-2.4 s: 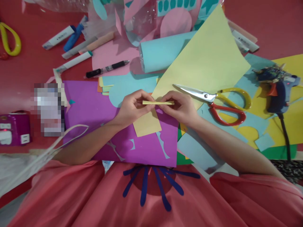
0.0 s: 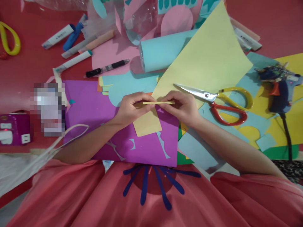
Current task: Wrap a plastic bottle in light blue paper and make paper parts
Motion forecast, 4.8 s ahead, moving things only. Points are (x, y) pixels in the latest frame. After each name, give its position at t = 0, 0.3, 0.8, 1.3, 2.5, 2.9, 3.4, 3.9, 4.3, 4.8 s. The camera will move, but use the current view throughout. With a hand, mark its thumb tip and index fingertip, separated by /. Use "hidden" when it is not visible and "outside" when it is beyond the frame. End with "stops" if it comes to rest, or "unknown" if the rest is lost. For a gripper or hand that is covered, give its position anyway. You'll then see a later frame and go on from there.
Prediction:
thin rolled yellow paper stick: (158, 103) (156, 103) (156, 102) (157, 102) (157, 103) (159, 99) (163, 94) (160, 97) hidden hidden
small yellow paper piece: (147, 122) (147, 122) (147, 122) (147, 122) (147, 122) (147, 122) (147, 122) (150, 122) (156, 110) (156, 114)
left hand: (155, 105)/(155, 105) (156, 105)/(154, 106) (157, 105)/(152, 105) (159, 105)/(150, 105) (155, 102)/(152, 104) (151, 94)/(146, 98) (149, 98)/(142, 99) (154, 108)/(146, 108) (152, 100)/(148, 101) (155, 102)/(156, 99)
right hand: (158, 105)/(160, 107) (157, 106)/(158, 106) (157, 109)/(152, 103) (160, 107)/(152, 104) (159, 107)/(151, 103) (162, 101)/(155, 99) (166, 93)/(165, 96) (163, 102)/(160, 97) (168, 97)/(169, 100) (164, 103)/(165, 102)

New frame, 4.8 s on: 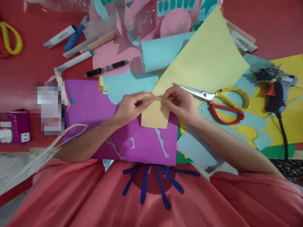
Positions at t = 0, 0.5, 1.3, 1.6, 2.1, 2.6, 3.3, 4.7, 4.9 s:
right hand: (163, 102)/(164, 101) (162, 100)/(158, 100) (160, 101)/(158, 103) (160, 100)/(159, 104) (162, 98)/(161, 102) (161, 98)/(161, 102) (160, 100)/(158, 104) stops

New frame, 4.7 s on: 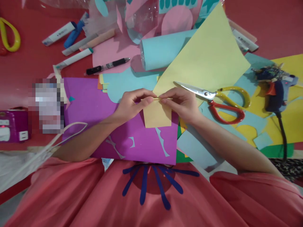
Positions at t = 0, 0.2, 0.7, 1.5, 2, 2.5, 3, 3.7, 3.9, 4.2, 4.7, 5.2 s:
left hand: (156, 98)/(156, 99) (156, 98)/(155, 100) (156, 100)/(156, 97) (156, 99)/(153, 102) (155, 97)/(151, 103) (156, 98)/(155, 99) (156, 100)/(155, 99) (154, 100)/(155, 100) (154, 101)/(155, 101) (156, 99)/(154, 103) (156, 100)/(156, 100) (156, 100)/(156, 97)

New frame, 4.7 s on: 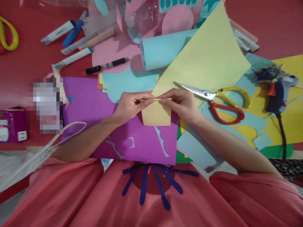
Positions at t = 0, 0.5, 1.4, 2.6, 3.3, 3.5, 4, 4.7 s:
left hand: (156, 100)/(156, 100) (156, 100)/(156, 97) (155, 101)/(157, 99) (160, 102)/(162, 85) (159, 98)/(159, 99) (160, 98)/(159, 99) (158, 94)/(159, 97) (159, 97)/(159, 97)
right hand: (158, 101)/(157, 101) (159, 102)/(158, 101) (160, 101)/(158, 102) (162, 99)/(160, 100) (159, 98)/(161, 98) (160, 97)/(161, 101) (160, 98)/(161, 99) (161, 95)/(162, 99)

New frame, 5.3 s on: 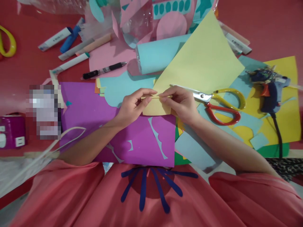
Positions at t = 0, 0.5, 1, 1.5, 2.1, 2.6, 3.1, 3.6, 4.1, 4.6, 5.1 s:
small yellow paper piece: (157, 106) (158, 106) (158, 107) (158, 105) (160, 103) (166, 104) (166, 108) (166, 104) (163, 105) (162, 104) (160, 105)
left hand: (154, 99)/(156, 94) (154, 100)/(156, 97) (154, 98)/(157, 99) (155, 101)/(157, 99) (151, 105)/(155, 102) (155, 110)/(158, 99) (159, 129)/(163, 90) (156, 118)/(166, 93) (159, 124)/(161, 88) stops
right hand: (160, 99)/(160, 99) (159, 98)/(158, 100) (159, 100)/(159, 100) (157, 100)/(157, 100) (161, 99)/(162, 106) (157, 103)/(158, 107) (156, 105)/(156, 106) (152, 110)/(159, 110) (155, 107)/(159, 114) (151, 112)/(164, 114) (153, 110)/(158, 117)

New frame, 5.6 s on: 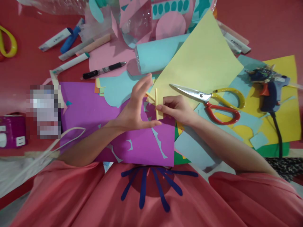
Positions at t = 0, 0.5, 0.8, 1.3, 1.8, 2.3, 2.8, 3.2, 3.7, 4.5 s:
small yellow paper piece: (159, 104) (157, 106) (155, 104) (155, 104) (154, 103) (151, 104) (154, 105) stops
blue hot glue gun: (271, 86) (271, 86) (271, 86) (268, 87) (246, 84) (207, 81) (198, 95) (197, 96) (197, 96) (195, 98)
left hand: (160, 127)/(153, 82) (160, 107)/(152, 105) (159, 102)/(148, 105) (156, 103)/(149, 105) (156, 101)/(148, 103) (154, 103)/(146, 103) (155, 106)/(148, 105) (156, 107)/(148, 106) (157, 108)/(148, 106) (157, 105)/(148, 104)
right hand: (151, 109)/(165, 115) (152, 111)/(166, 118) (154, 110)/(163, 118) (252, 96)/(282, 107) unknown

